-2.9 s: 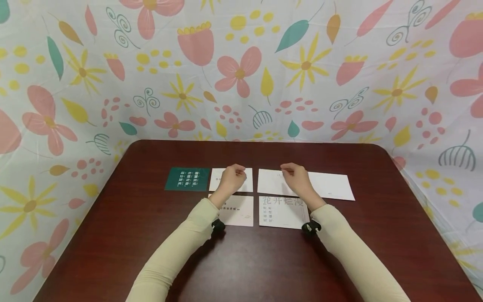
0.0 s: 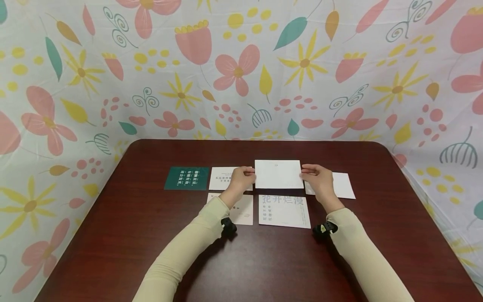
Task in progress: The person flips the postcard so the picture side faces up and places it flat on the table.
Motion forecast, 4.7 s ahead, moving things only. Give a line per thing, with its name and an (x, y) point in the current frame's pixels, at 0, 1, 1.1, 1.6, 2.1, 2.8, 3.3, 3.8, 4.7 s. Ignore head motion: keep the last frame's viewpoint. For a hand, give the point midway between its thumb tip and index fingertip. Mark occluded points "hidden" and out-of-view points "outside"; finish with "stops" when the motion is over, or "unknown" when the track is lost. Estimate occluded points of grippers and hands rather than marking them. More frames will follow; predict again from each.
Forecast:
left hand: (263, 173) (263, 169) (263, 169) (265, 171) (265, 170) (268, 175) (268, 180) (268, 182) (290, 175)
right hand: (309, 169) (313, 167) (315, 166) (312, 167) (310, 169) (305, 175) (303, 177) (302, 178) (326, 172)

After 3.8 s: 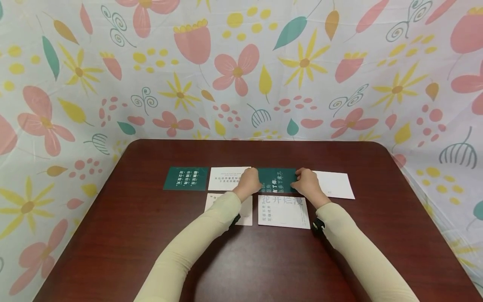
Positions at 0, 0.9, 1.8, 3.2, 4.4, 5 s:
green postcard with small white lettering and white back: (328, 185) (328, 185) (327, 183) (325, 178) (325, 171) (323, 179)
left hand: (268, 182) (290, 175) (313, 180) (308, 176) stops
right hand: (302, 178) (326, 172) (353, 182) (356, 175) (357, 167) (353, 169)

